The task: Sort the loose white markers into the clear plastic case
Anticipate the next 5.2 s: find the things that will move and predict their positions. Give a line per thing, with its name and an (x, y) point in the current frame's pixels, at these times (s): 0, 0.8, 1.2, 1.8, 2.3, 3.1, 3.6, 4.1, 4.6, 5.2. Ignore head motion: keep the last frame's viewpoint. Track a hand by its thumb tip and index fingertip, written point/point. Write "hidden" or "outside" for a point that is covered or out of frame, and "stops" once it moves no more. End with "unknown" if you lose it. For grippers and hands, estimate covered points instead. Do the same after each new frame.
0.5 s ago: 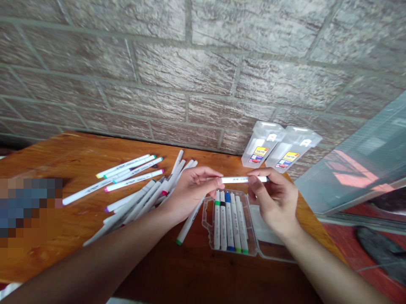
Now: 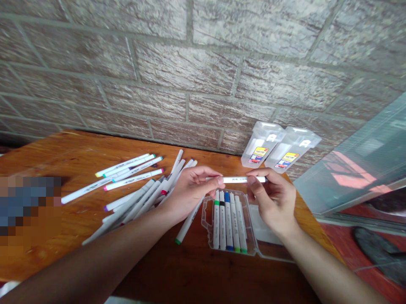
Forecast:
white marker with a thin dark ring: (237, 180) (234, 180) (234, 180) (234, 181) (233, 185) (228, 180) (225, 176) stops
left hand: (225, 180)/(223, 180) (225, 180)/(225, 177) (222, 178)/(224, 176) (226, 181)/(224, 179) (229, 186)/(227, 184) (217, 171)/(220, 175) (208, 165)/(212, 169) (205, 164)/(209, 168) stops
right hand: (249, 177)/(246, 178) (244, 178)/(244, 179) (244, 177)/(244, 179) (243, 181)/(240, 182) (229, 189)/(233, 183) (233, 182)/(232, 181) (240, 178)/(237, 177) (244, 177)/(238, 173) stops

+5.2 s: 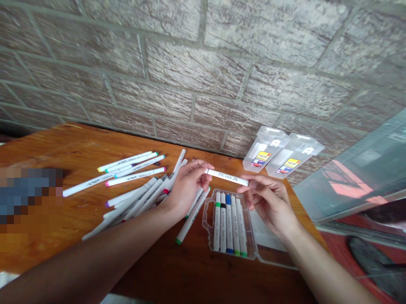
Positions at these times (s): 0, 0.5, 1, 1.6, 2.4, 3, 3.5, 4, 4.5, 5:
white marker with a thin dark ring: (227, 177) (228, 173) (232, 172) (237, 173) (238, 175) (236, 175) (235, 176) (235, 178) (237, 186) (238, 187)
left hand: (209, 165)/(212, 169) (207, 163)/(210, 166) (214, 166)/(219, 167) (218, 173)/(229, 168) (222, 172)/(227, 168) (225, 174)/(224, 172) (228, 177)/(224, 175) (226, 178)/(225, 176) (229, 187)/(228, 184) (229, 190)/(231, 186)
right hand: (250, 182)/(243, 176) (253, 179)/(245, 173) (252, 173)/(247, 171) (253, 171)/(250, 173) (254, 172)/(250, 173) (254, 172)/(251, 176) (252, 172)/(250, 176) (244, 179)/(244, 179) (231, 191)/(238, 188) (230, 192)/(238, 189)

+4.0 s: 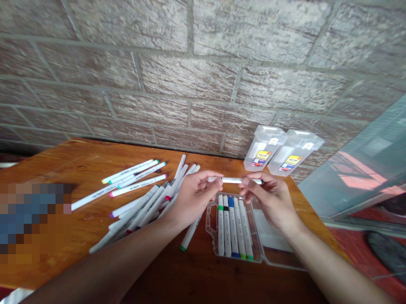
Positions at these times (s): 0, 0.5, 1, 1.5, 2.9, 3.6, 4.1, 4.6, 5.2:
white marker with a thin dark ring: (235, 181) (238, 188) (238, 189) (237, 188) (232, 179) (230, 176) stops
left hand: (226, 181)/(225, 179) (230, 190)/(228, 186) (230, 193)/(232, 188) (228, 190)/(230, 188) (222, 178)/(221, 178) (219, 176)/(219, 176) (219, 176)/(219, 176) (212, 171)/(217, 172) (213, 169)/(220, 171)
right hand: (244, 181)/(244, 180) (232, 194)/(238, 190) (231, 194)/(239, 191) (231, 194)/(237, 191) (243, 181)/(241, 177) (252, 174)/(244, 172) (253, 172)/(244, 173) (255, 171)/(246, 173) (254, 171)/(246, 176)

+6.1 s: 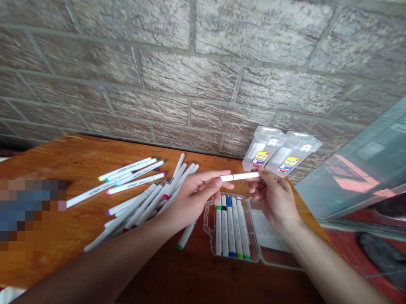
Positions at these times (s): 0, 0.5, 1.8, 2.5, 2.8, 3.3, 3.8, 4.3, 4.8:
white marker with a thin dark ring: (239, 177) (240, 178) (236, 179) (236, 185) (236, 190) (236, 191) (233, 189) (230, 185) (229, 182)
left hand: (223, 180)/(231, 171) (225, 180)/(232, 175) (225, 179)/(225, 180) (228, 185)/(224, 185) (229, 189)/(227, 189) (228, 192)/(229, 190) (227, 185)/(225, 186) (221, 178)/(221, 182) (217, 175)/(216, 178)
right hand: (255, 168)/(253, 178) (255, 167)/(251, 179) (261, 170)/(255, 175) (234, 188)/(240, 185) (230, 193)/(238, 192) (228, 194)/(237, 195) (229, 193)/(233, 190) (235, 188)/(233, 186) (241, 183)/(238, 181)

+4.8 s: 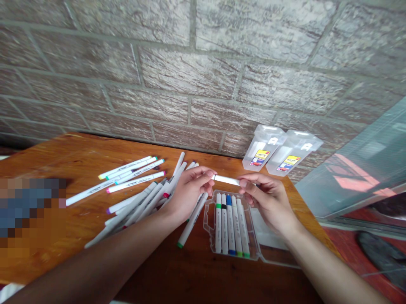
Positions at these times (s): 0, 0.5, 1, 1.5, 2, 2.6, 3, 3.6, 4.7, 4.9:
white marker with a thin dark ring: (229, 181) (228, 177) (228, 176) (230, 175) (231, 173) (233, 173) (235, 174) (234, 173) (232, 176) (232, 177)
left hand: (217, 174)/(216, 177) (212, 171)/(213, 174) (212, 172)/(212, 174) (211, 169)/(213, 171) (212, 168)/(216, 167) (213, 171)/(223, 165) (216, 173)/(224, 169) (217, 170)/(221, 168) (224, 176)/(221, 176) (225, 177)/(222, 177)
right hand: (241, 182)/(238, 180) (249, 178)/(245, 176) (253, 176)/(247, 174) (256, 175)/(248, 171) (253, 170)/(249, 172) (253, 169)/(248, 173) (252, 170)/(247, 174) (255, 167)/(251, 173) (254, 170)/(248, 177) (249, 173)/(247, 176)

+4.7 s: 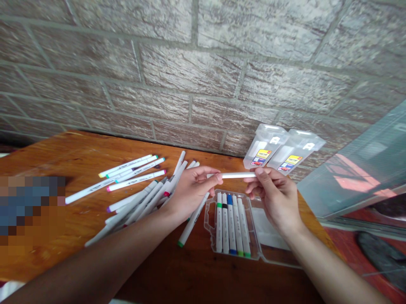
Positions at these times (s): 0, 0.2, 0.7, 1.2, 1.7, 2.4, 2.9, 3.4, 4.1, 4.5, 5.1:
white marker with a thin dark ring: (233, 175) (233, 176) (234, 177) (238, 185) (240, 187) (237, 184) (235, 179) (230, 174) (229, 172) (232, 172) (233, 172)
left hand: (225, 175)/(222, 175) (226, 176)/(223, 176) (227, 179)/(224, 175) (229, 186)/(229, 183) (229, 190)/(232, 185) (229, 183)/(228, 180) (226, 178)/(225, 176) (219, 169)/(219, 173) (218, 167)/(216, 175) (216, 164)/(215, 175) (215, 164)/(218, 168)
right hand: (256, 169)/(250, 176) (251, 172)/(249, 175) (246, 175)/(247, 175) (234, 189)/(240, 184) (232, 190)/(240, 185) (234, 186)/(239, 181) (237, 183)/(241, 179) (247, 177)/(244, 173) (255, 172)/(247, 170) (258, 170)/(248, 169) (258, 168)/(249, 168)

